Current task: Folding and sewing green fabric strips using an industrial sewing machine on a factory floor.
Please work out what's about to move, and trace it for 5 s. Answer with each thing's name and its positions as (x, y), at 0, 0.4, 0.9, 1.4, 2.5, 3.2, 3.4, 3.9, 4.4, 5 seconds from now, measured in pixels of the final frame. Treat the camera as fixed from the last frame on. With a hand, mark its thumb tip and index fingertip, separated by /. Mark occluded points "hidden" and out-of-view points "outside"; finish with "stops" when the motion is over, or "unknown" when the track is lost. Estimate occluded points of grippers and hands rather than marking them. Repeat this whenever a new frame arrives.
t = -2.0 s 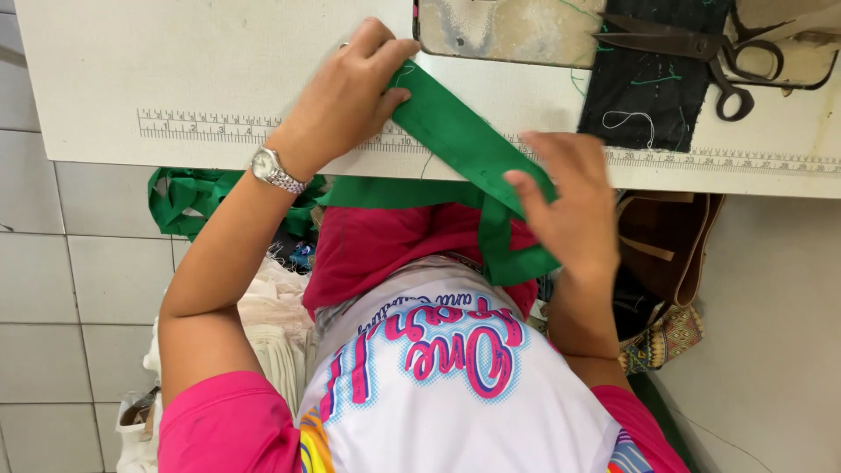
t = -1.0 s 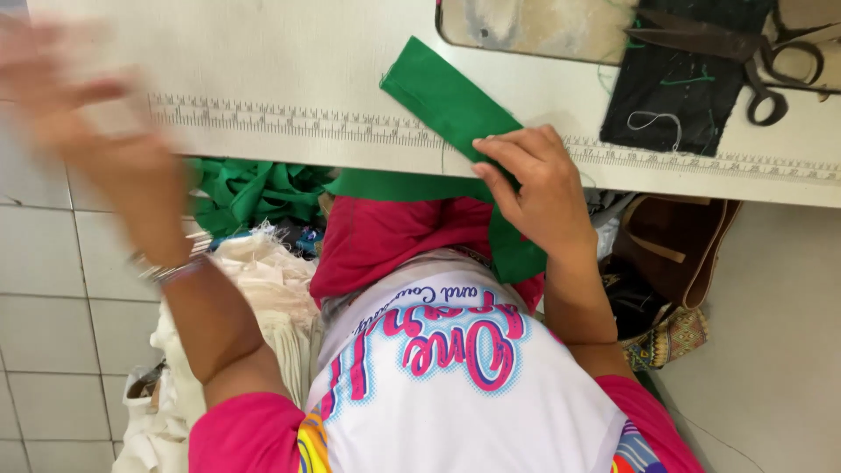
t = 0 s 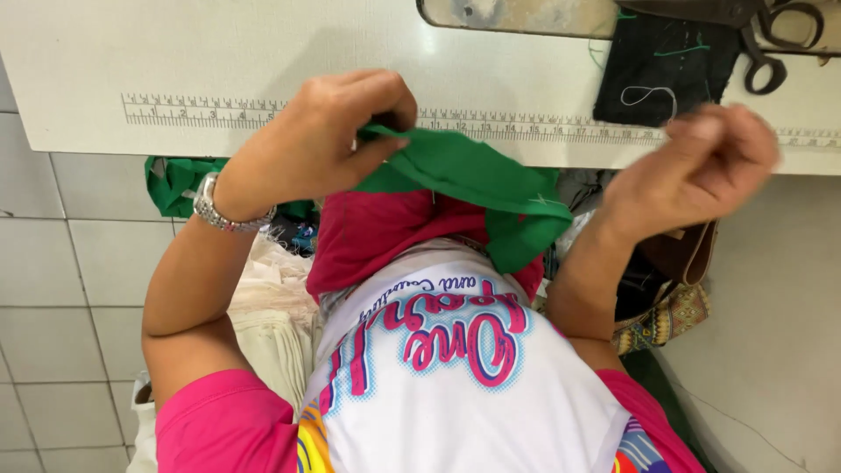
green fabric strip: (480, 177) (464, 161) (447, 146) (440, 145) (435, 112) (434, 116) (434, 115) (434, 119) (430, 145) (483, 130)
left hand: (396, 137)/(399, 129) (408, 129)/(421, 100) (406, 61)/(401, 79) (411, 78)/(398, 87) (411, 95)/(391, 96) (414, 78)/(402, 77) (421, 67)/(400, 73) (408, 44)/(409, 55) (448, 78)/(442, 46) (499, 8)/outside
right hand: (715, 118)/(728, 115) (478, 146)/(481, 139) (471, 135)/(467, 113) (466, 147)/(451, 124) (452, 127)/(444, 103) (462, 130)/(442, 106) (456, 127)/(447, 116) (449, 134)/(440, 115) (471, 140)/(452, 110) outside

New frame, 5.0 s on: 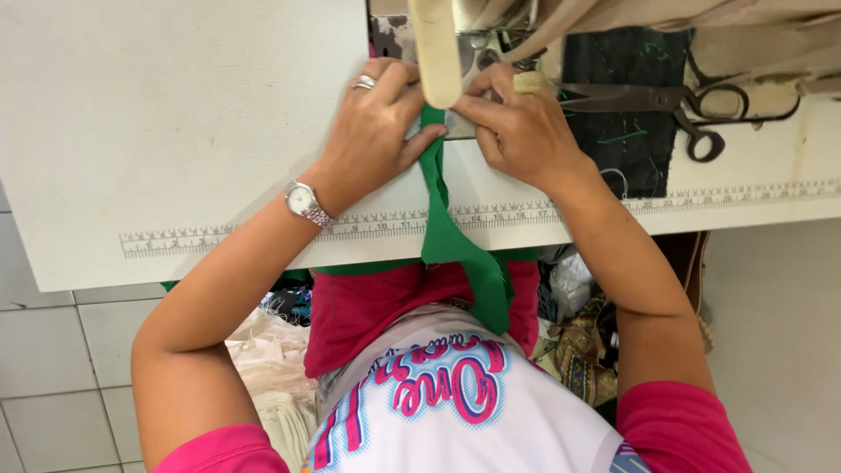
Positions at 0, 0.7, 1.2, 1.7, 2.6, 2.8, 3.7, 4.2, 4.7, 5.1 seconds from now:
green fabric strip: (444, 230) (453, 220) (467, 245) (422, 261) (430, 284) (435, 278) (432, 266) (434, 257) (436, 257) (442, 253)
left hand: (443, 128)/(427, 94) (446, 86)/(425, 55) (494, 198)/(456, 182) (418, 328)/(395, 328) (439, 334)/(412, 332) (415, 305)/(428, 305) (420, 208)/(449, 204) (423, 202)/(435, 203) (444, 194)/(461, 186) (443, 200)/(459, 186)
right hand: (488, 109)/(448, 95) (487, 102)/(455, 94) (508, 103)/(473, 84) (479, 186)/(474, 173) (438, 258)/(424, 244) (448, 249)/(424, 246) (447, 232)/(444, 223) (444, 222)/(433, 215) (441, 225)/(437, 218) (455, 232)/(443, 221)

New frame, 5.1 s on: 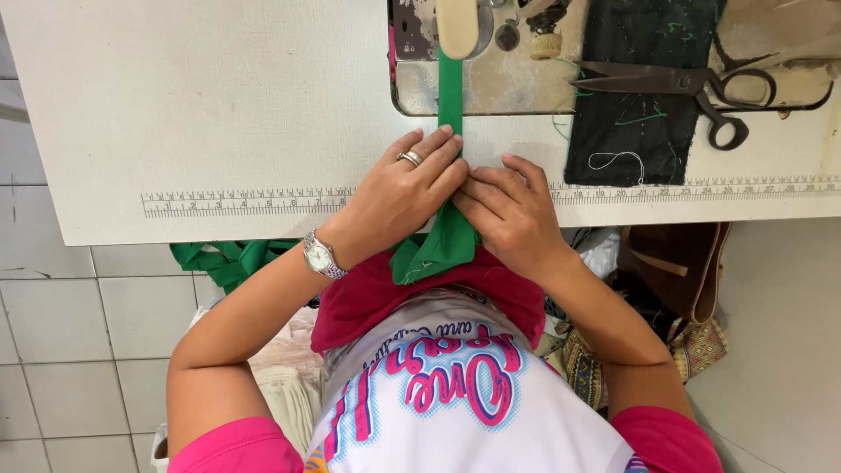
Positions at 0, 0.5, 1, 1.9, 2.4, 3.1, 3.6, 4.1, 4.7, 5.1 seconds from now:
green fabric strip: (449, 226) (444, 189) (437, 174) (446, 175) (446, 169) (457, 175) (459, 203) (457, 197) (443, 204) (446, 196)
left hand: (453, 173)/(470, 160) (456, 105)/(461, 99) (436, 105)/(454, 61) (436, 211)/(419, 207) (439, 213)/(419, 209) (448, 223)/(435, 210) (456, 227)/(418, 177) (450, 204)/(445, 201) (433, 226)/(426, 227) (442, 226)/(437, 226)
right hand: (463, 204)/(452, 194) (461, 129)/(458, 130) (466, 114)/(445, 94) (475, 116)/(441, 92) (486, 118)/(443, 92) (507, 176)/(506, 196) (504, 178)/(500, 202) (501, 183)/(500, 198) (487, 183)/(487, 189) (486, 180)/(488, 186)

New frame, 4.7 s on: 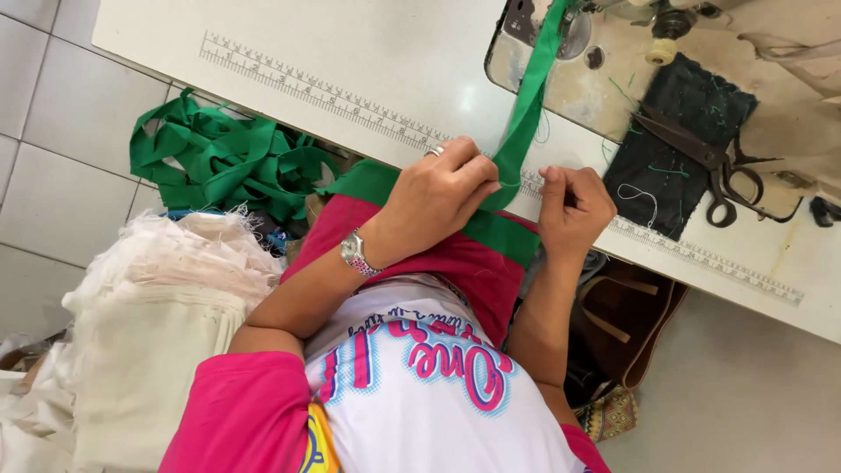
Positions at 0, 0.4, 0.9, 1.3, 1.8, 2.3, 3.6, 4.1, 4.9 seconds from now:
green fabric strip: (510, 164) (512, 161) (522, 163) (518, 165) (513, 159) (511, 180) (511, 183) (513, 189) (503, 171)
black metal scissors: (710, 159) (710, 159) (710, 159) (710, 159) (714, 168) (713, 205) (563, 222) (637, 225) (620, 189)
left hand: (493, 181)/(487, 179) (498, 186)/(493, 184) (509, 192)/(500, 190) (498, 188)/(493, 184) (498, 185)/(492, 181) (490, 181)/(489, 180) (447, 224)/(444, 221) (512, 129)/(554, 125) (549, 124)/(538, 135)
right hand: (553, 162)/(542, 173) (550, 161)/(542, 172) (600, 334)/(564, 331) (565, 190)/(545, 154) (656, 137)/(676, 106) (693, 172)/(702, 154) (504, 206)/(512, 211) (601, 192)/(610, 196) (559, 153)/(570, 172)

